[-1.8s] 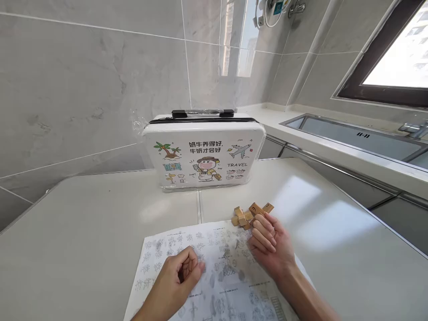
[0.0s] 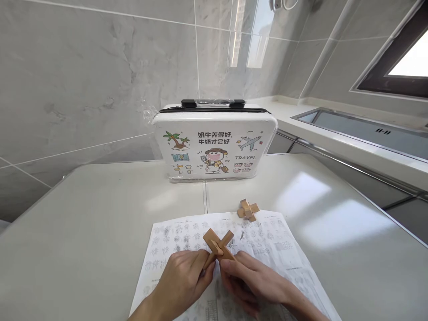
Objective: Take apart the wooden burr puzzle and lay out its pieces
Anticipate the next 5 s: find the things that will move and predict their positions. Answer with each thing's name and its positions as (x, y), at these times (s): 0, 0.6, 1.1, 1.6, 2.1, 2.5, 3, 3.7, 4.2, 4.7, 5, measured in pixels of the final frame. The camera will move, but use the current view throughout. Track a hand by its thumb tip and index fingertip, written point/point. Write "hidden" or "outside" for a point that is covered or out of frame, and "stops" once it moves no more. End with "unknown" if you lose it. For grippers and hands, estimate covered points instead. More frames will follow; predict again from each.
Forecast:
flat wooden slat with C-shaped notch: (219, 248) (219, 242) (235, 223) (219, 241) (213, 246) stops
flat wooden slat with oval slot: (217, 247) (218, 243) (213, 230) (204, 222) (207, 227) (221, 255) (239, 253) (239, 246) (242, 230) (228, 239) (227, 241)
flat notched wooden slat marked 3: (219, 247) (217, 247) (210, 236) (200, 227) (203, 231) (215, 254) (216, 257) (215, 252) (202, 234) (200, 235) (202, 239)
left hand: (212, 260)/(211, 271) (209, 257)/(206, 271) (204, 248)/(202, 263) (195, 233)/(198, 255) (197, 239)/(197, 262) (206, 254)/(213, 283) (210, 259)/(200, 290) (205, 253)/(198, 281) (194, 239)/(188, 266) (197, 242)/(188, 261) (200, 249)/(189, 267)
right hand: (219, 263)/(236, 297) (224, 246)/(239, 281) (239, 228)/(234, 256) (221, 240)/(216, 266) (218, 244)/(210, 278) (233, 235)/(211, 249) (235, 238)/(222, 244) (235, 240)/(223, 240) (241, 224)/(231, 218) (227, 239)/(224, 228) (226, 242)/(223, 230)

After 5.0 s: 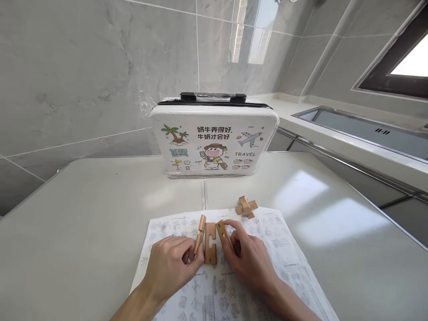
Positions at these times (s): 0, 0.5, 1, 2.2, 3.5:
flat wooden slat with C-shaped notch: (211, 243) (211, 243) (202, 243) (175, 236) (166, 232)
flat wooden slat with oval slot: (224, 237) (223, 234) (213, 238) (183, 231) (177, 227)
flat notched wooden slat marked 3: (199, 235) (196, 235) (194, 242) hidden (154, 234)
left hand: (197, 245)/(186, 263) (197, 241)/(192, 237) (212, 266)/(207, 221) (192, 241)/(188, 213) (189, 264)/(194, 282)
right hand: (223, 238)/(221, 227) (225, 237)/(223, 226) (222, 247)/(215, 240) (219, 256)/(202, 249) (218, 252)/(204, 252)

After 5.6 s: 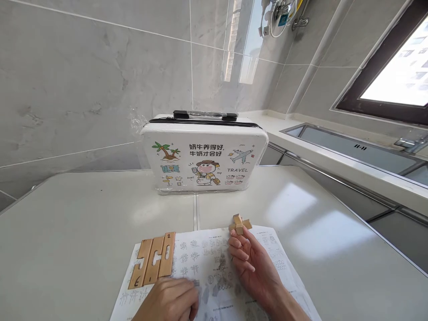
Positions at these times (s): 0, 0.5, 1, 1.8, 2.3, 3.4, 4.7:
notched wooden block marked 2: (239, 226) (214, 262) (203, 300) (202, 275) (197, 265) (209, 291) (209, 267)
notched wooden block marked 3: (240, 226) (213, 263) (196, 301) (195, 280) (193, 266) stops
notched wooden block marked 1: (239, 226) (213, 263) (193, 299) (193, 278) (192, 274) (190, 274) (196, 281)
right hand: (242, 227)/(234, 234) (219, 272)/(228, 315) unknown

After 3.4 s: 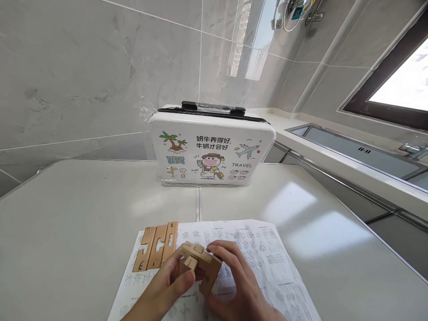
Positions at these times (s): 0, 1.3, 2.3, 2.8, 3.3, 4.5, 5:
notched wooden block marked 2: (211, 276) (209, 256) (211, 258) (211, 259) (211, 259) (208, 266) (207, 272)
notched wooden block marked 3: (197, 254) (199, 253) (203, 256) (223, 240) (227, 262) (217, 264) (215, 268)
notched wooden block marked 1: (193, 259) (198, 266) (199, 268) (195, 256) (197, 260) (199, 270) (198, 275)
left hand: (192, 270)/(207, 253) (208, 277)/(195, 243) (210, 281)/(198, 244) (201, 270)/(194, 240) (198, 273)/(197, 243) (200, 284)/(206, 247) (201, 286)/(207, 252)
right hand: (216, 283)/(209, 251) (209, 274)/(211, 234) (218, 262)/(213, 257) (231, 237)/(236, 249) (227, 237)/(227, 252) (217, 261)/(209, 251) (214, 265)/(205, 253)

